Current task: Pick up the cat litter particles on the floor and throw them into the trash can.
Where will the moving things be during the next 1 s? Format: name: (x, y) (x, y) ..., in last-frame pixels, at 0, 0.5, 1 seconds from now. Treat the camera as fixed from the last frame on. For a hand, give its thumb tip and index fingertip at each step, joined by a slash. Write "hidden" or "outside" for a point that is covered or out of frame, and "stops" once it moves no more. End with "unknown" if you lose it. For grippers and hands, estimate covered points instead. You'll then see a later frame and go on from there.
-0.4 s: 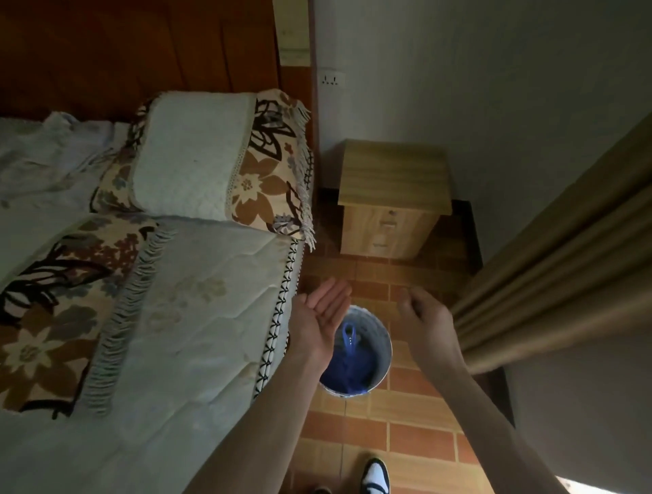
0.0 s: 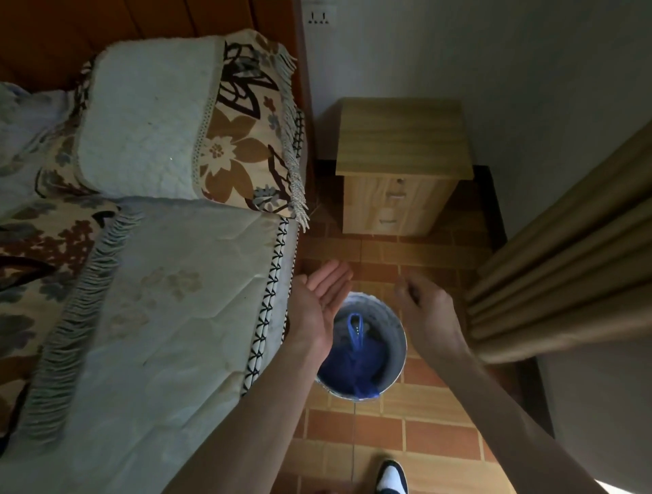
left hand: (302, 281)/(336, 269) (305, 279)/(331, 272) (323, 282)/(334, 277)
right hand: (400, 281)/(406, 305) (395, 296)/(401, 314) (404, 302)/(408, 321)

